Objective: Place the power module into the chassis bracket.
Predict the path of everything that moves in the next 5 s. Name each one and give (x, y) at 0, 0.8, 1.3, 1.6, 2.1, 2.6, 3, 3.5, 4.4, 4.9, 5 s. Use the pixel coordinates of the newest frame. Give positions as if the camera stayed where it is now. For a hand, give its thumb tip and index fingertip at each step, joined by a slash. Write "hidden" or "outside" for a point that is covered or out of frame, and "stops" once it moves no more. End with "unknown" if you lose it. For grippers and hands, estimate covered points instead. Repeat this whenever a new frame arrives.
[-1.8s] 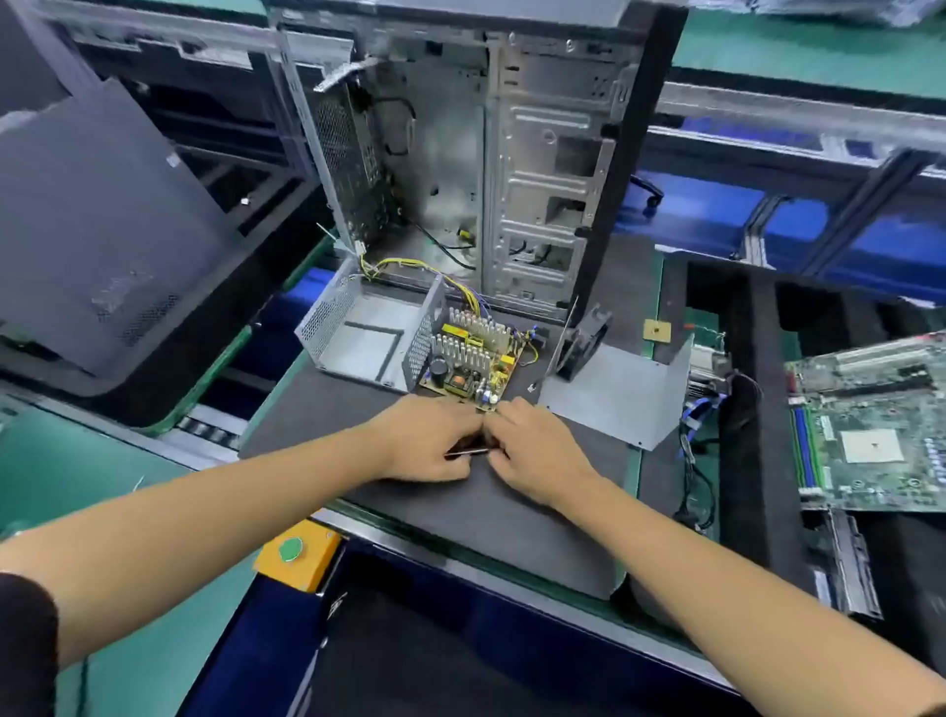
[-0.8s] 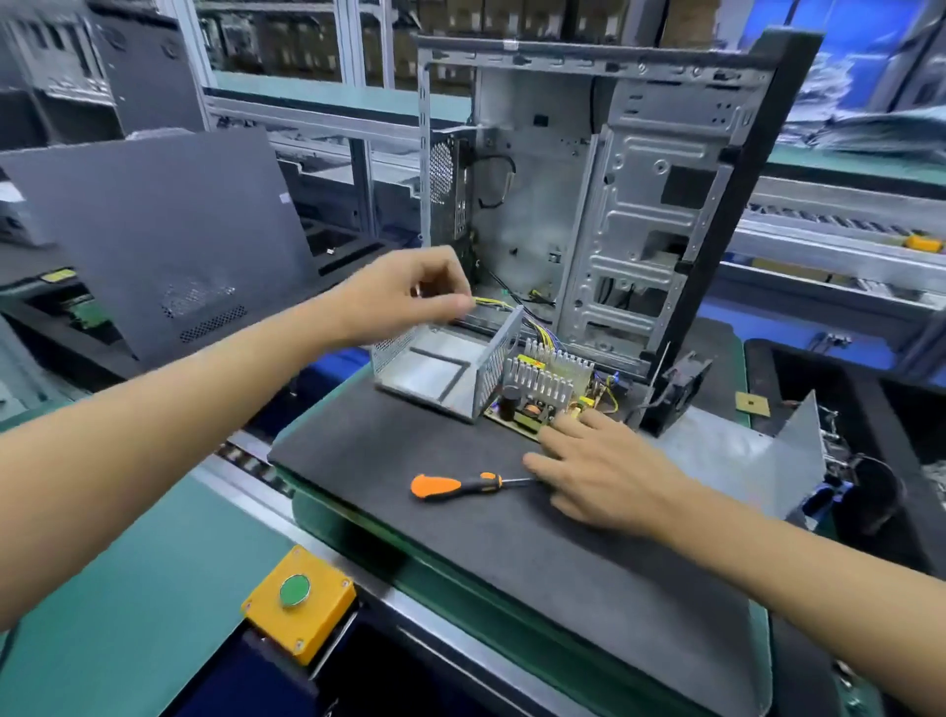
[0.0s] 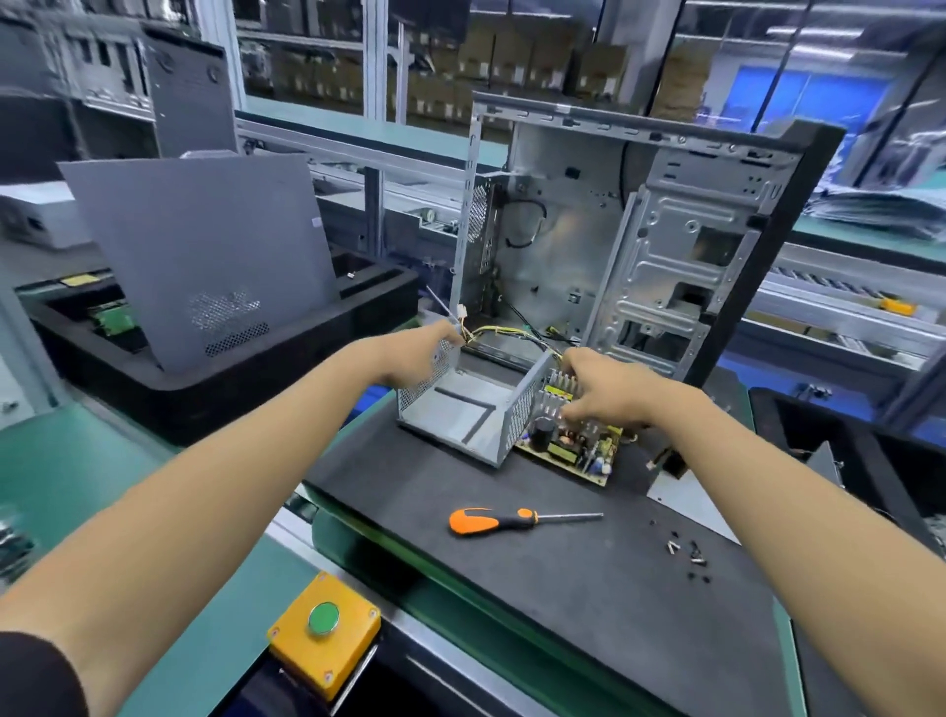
perforated metal bracket: (473, 401) (475, 417) (480, 394) (485, 386) (490, 385) (498, 387) (499, 379) (500, 374) (525, 320) stops
power module circuit board: (573, 430) (592, 322) (594, 390) (593, 418) (596, 427) stops
left hand: (412, 365)/(456, 347) (439, 362)/(467, 339) (466, 328)/(495, 317) (469, 321)/(510, 315) (471, 336)/(528, 329) (522, 375)/(548, 353) (505, 345)/(544, 333) (466, 372)/(481, 382) (458, 405)/(459, 385) (468, 411)/(474, 407) (467, 414)/(471, 410)
right hand: (558, 413)/(569, 378) (587, 305)/(595, 285) (584, 376)/(593, 339) (584, 408)/(578, 365) (583, 419)/(578, 370) (579, 419)/(574, 364) (576, 416)/(568, 350) (567, 341)/(553, 319) (596, 286)/(586, 289) (601, 280)/(589, 282) (600, 280)/(587, 284)

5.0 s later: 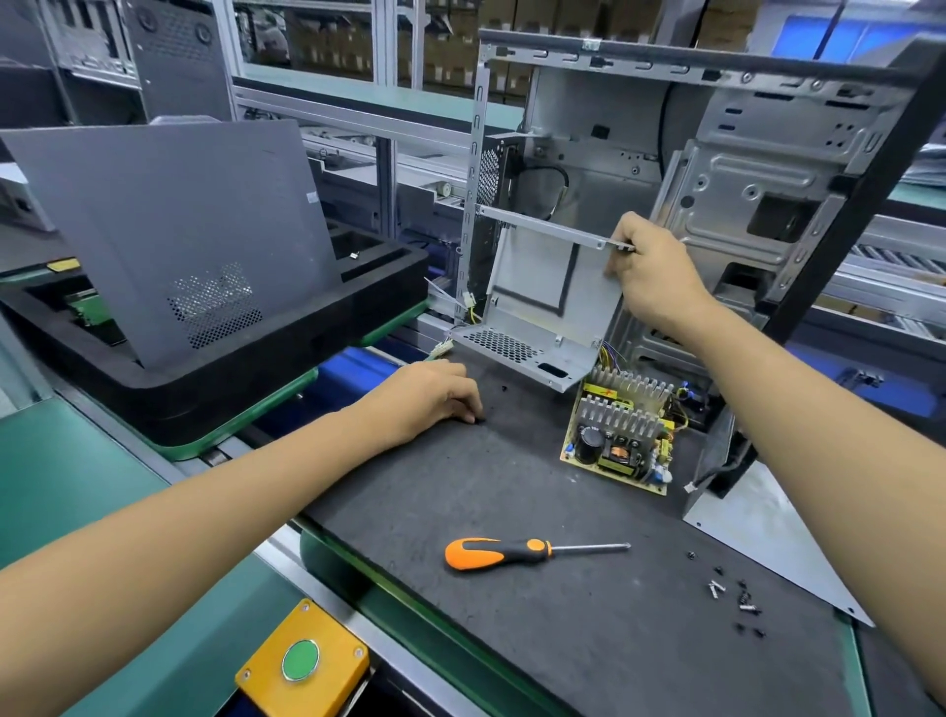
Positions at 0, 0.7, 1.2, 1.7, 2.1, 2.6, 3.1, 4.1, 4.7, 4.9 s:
perforated metal bracket: (541, 300) (544, 294) (548, 294) (548, 299) (533, 310) (517, 358) (502, 399) (457, 346) (484, 401) (513, 410)
power module circuit board: (622, 429) (622, 429) (622, 429) (622, 429) (622, 429) (622, 429) (622, 429) (618, 430) (651, 368) (631, 360)
left hand: (472, 415)/(477, 411) (511, 372)/(506, 357) (502, 380)/(505, 382) (496, 402)/(498, 399) (546, 444)/(555, 448) (715, 586)/(733, 587) (688, 574)/(756, 563) (412, 329)/(428, 326) (449, 381)/(442, 365) (471, 388)/(447, 361)
right hand: (630, 258)/(615, 264) (635, 256)/(622, 257) (635, 254)/(623, 257) (637, 258)/(624, 261) (624, 271)/(617, 272) (600, 325)/(603, 325) (572, 354)/(584, 354) (612, 427)/(617, 379) (662, 364)/(634, 298) (640, 355)/(612, 289)

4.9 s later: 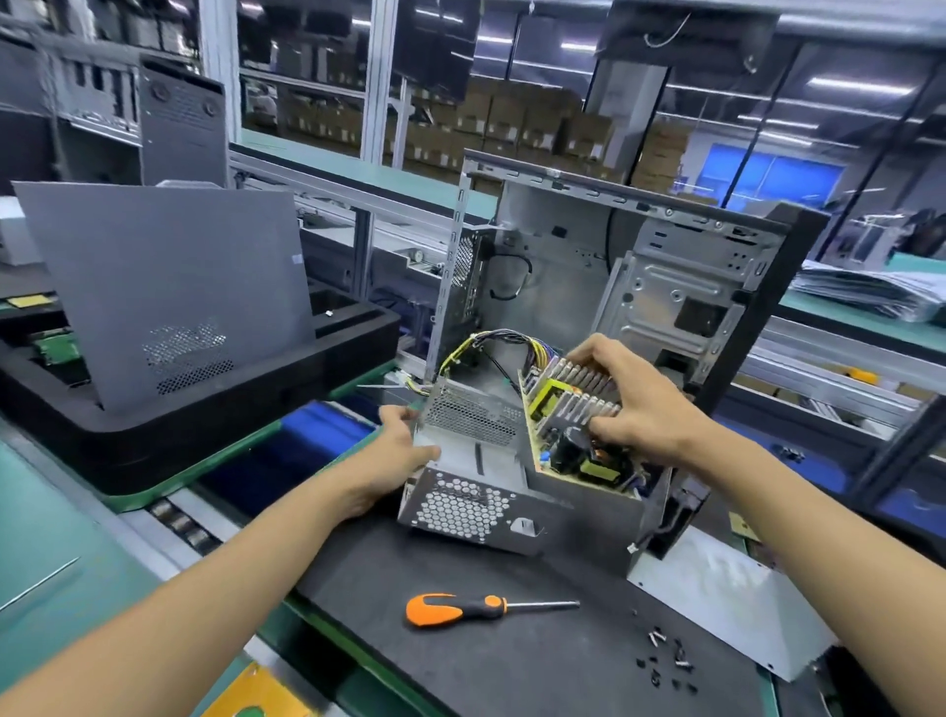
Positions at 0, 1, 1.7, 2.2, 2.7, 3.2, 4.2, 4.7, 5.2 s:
perforated metal bracket: (476, 470) (463, 453) (487, 461) (493, 471) (495, 473) (501, 496) (504, 522) stops
power module circuit board: (582, 429) (532, 430) (485, 450) (489, 460) (491, 466) (489, 485) (497, 507) (493, 497) (494, 496)
left hand: (438, 447)/(417, 420) (428, 441)/(408, 412) (422, 443)/(431, 428) (438, 432)/(432, 444) (481, 423)/(453, 428) (472, 443)/(460, 428) (477, 457)/(482, 464) (474, 446)/(454, 433) (489, 514)/(492, 460)
right hand: (590, 424)/(567, 366) (533, 415)/(559, 382) (478, 431)/(514, 393) (482, 458)/(517, 414) (519, 394)/(533, 391) (530, 378)/(520, 379) (541, 395)/(533, 398) (561, 393)/(541, 406) (526, 439)/(522, 422)

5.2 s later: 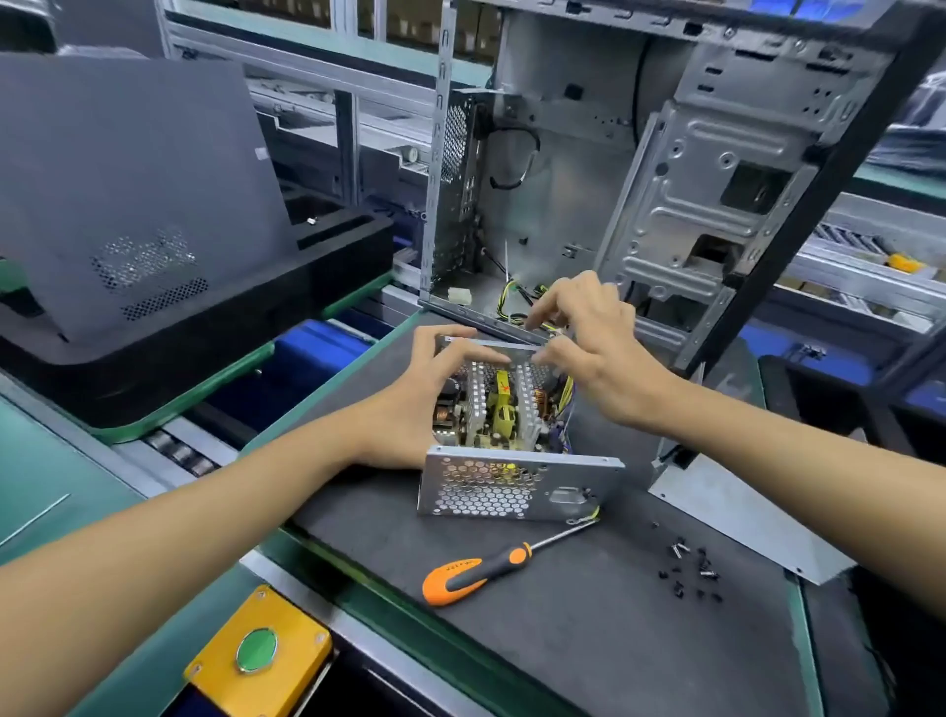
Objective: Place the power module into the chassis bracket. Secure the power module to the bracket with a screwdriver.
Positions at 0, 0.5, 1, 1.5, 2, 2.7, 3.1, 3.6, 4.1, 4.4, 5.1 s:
perforated metal bracket: (506, 441) (471, 413) (479, 436) (473, 424) (487, 425) (466, 428) (455, 421) (448, 425) (458, 430) (466, 441) (484, 445)
power module circuit board: (500, 412) (486, 391) (500, 410) (494, 391) (502, 391) (497, 392) (491, 387) (481, 390) (479, 389) (481, 390) (517, 431)
orange and black screwdriver: (506, 560) (506, 560) (506, 560) (506, 560) (506, 560) (506, 560) (506, 560) (506, 560) (506, 560) (506, 560) (529, 522)
left hand: (495, 431)/(497, 373) (446, 428)/(510, 356) (504, 446)/(524, 396) (403, 396)/(455, 409) (461, 478)/(461, 452) (480, 391)/(472, 415) (455, 427)/(456, 432) (451, 419)/(435, 447) (424, 454)/(446, 447) (441, 471)/(450, 441) (513, 545)/(527, 512)
right hand: (535, 349)/(530, 329) (576, 493)/(556, 453) (542, 480)/(501, 451) (511, 465)/(503, 451) (518, 472)/(491, 460) (487, 438)/(516, 447) (481, 447)/(497, 445) (477, 450)/(488, 458) (467, 457)/(486, 466) (465, 441)/(485, 455) (584, 559)/(556, 475)

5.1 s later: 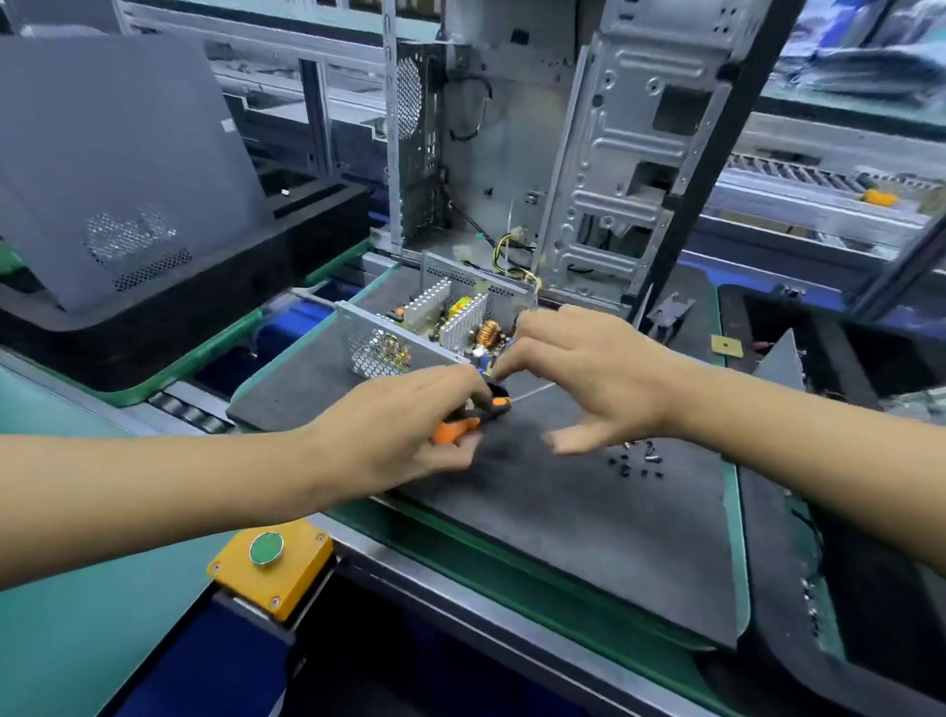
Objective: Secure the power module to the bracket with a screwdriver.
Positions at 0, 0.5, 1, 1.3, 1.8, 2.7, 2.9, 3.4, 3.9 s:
perforated metal bracket: (421, 337) (421, 337) (421, 337) (421, 337) (421, 337) (421, 337) (421, 337) (421, 337) (443, 357)
orange and black screwdriver: (482, 412) (690, 329) (692, 330) (705, 273) (649, 198) (581, 197) (573, 197) (553, 204) (567, 217)
small black screw: hidden hidden (621, 468) (612, 366) (564, 292) (511, 292) (505, 293) (492, 301) (508, 322)
left hand: (471, 434)/(481, 406) (614, 413)/(604, 381) (612, 460)/(612, 452) (598, 350)/(591, 346) (551, 296)/(554, 297) (504, 295)/(509, 285) (498, 296)/(505, 280) (488, 282)/(499, 287) (446, 379)/(445, 363)
right hand: (526, 432)/(504, 373) (672, 312)/(682, 335) (677, 310)/(696, 325) (690, 249)/(728, 263) (633, 169)/(665, 179) (567, 178)/(576, 181) (561, 181)/(565, 175) (534, 183)/(555, 176) (553, 197)/(571, 190)

